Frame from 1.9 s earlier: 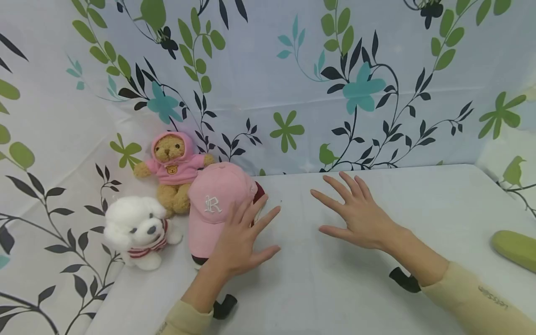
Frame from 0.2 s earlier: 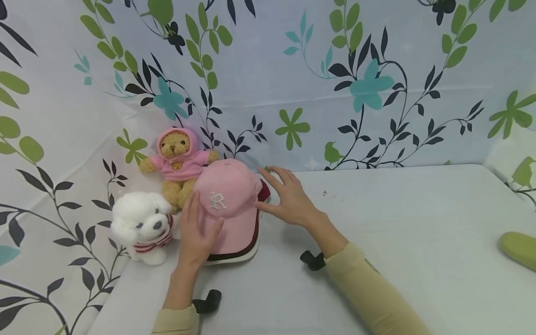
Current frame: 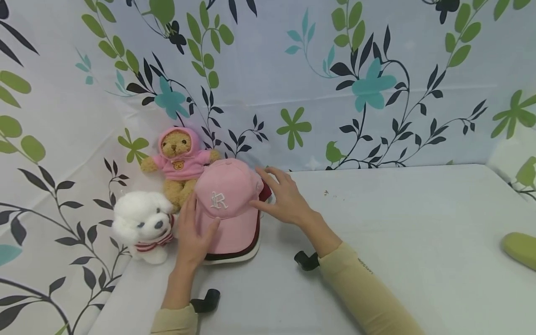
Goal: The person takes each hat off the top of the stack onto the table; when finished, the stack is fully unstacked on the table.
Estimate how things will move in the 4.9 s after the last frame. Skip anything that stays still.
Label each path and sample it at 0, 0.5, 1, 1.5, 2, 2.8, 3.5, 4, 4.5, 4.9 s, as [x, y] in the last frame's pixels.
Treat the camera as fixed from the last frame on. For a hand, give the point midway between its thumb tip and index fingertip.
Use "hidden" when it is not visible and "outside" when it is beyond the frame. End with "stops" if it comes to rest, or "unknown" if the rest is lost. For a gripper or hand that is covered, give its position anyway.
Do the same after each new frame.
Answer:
pink baseball cap: [228, 206] [228, 206] [227, 206] [227, 205] [226, 204] [227, 195] [245, 188] [270, 184] [293, 187] [303, 197]
left hand: [202, 206] [196, 209] [196, 212] [198, 213] [197, 212] [200, 205] [218, 193] [245, 188] [266, 191] [278, 199]
right hand: [249, 186] [239, 179] [239, 178] [237, 178] [236, 175] [237, 163] [257, 156] [284, 152] [306, 155] [316, 166]

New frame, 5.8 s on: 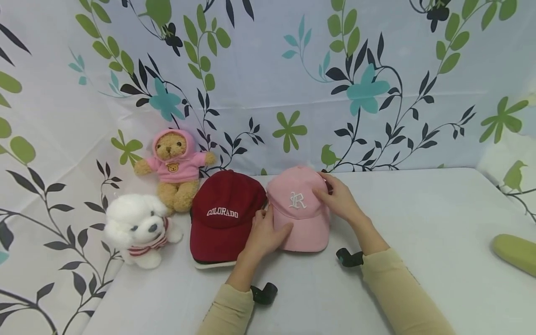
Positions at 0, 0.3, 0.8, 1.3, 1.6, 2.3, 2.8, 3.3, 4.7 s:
left hand: [276, 212] [277, 213] [275, 209] [271, 205] [264, 208] [226, 213] [207, 219] [201, 220] [197, 227]
right hand: [311, 180] [312, 181] [312, 179] [310, 177] [309, 183] [303, 200] [302, 202] [300, 201] [298, 190]

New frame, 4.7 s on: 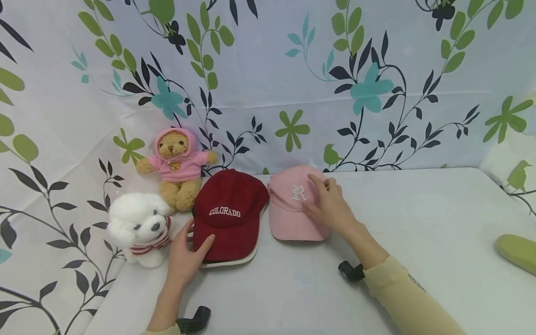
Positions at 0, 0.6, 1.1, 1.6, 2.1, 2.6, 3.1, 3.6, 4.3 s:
dark red Colorado baseball cap: [229, 215] [229, 215] [229, 215] [229, 215] [229, 215] [227, 215] [226, 215] [226, 212] [228, 203]
right hand: [301, 190] [281, 181] [261, 182] [247, 182] [240, 186] [242, 191] [242, 189] [242, 186] [244, 175]

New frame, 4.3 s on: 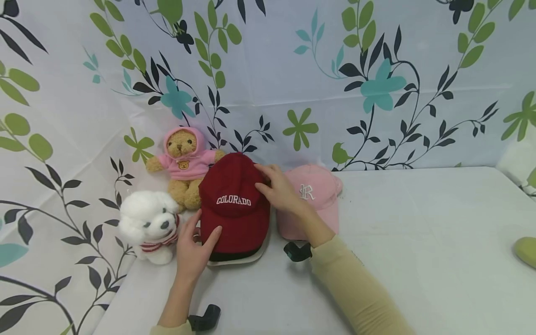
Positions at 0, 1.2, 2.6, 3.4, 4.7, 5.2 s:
dark red Colorado baseball cap: [235, 203] [278, 179] [352, 176] [379, 183] [383, 205] [383, 206]
left hand: [207, 218] [248, 192] [320, 192] [346, 197] [355, 220] [357, 221]
right hand: [251, 174] [296, 151] [371, 148] [398, 155] [395, 178] [395, 178]

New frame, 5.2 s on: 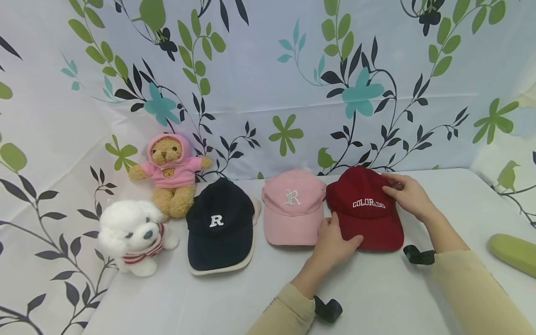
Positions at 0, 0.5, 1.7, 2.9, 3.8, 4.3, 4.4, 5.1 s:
left hand: [342, 223] [335, 217] [293, 227] [275, 228] [247, 225] [222, 222] [216, 222] [193, 225]
right hand: [377, 180] [370, 184] [364, 204] [356, 196] [304, 188] [271, 190] [264, 190] [234, 193]

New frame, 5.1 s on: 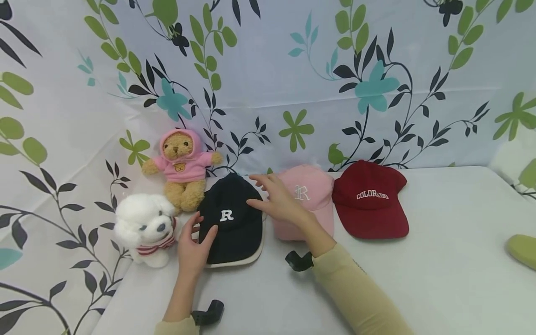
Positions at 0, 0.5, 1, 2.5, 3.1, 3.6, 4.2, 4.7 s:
black baseball cap with white R: [230, 218] [230, 218] [230, 218] [229, 217] [230, 214] [230, 210] [231, 204] [235, 200]
right hand: [244, 189] [238, 189] [238, 196] [241, 199] [241, 194] [242, 190] [243, 184] [248, 178]

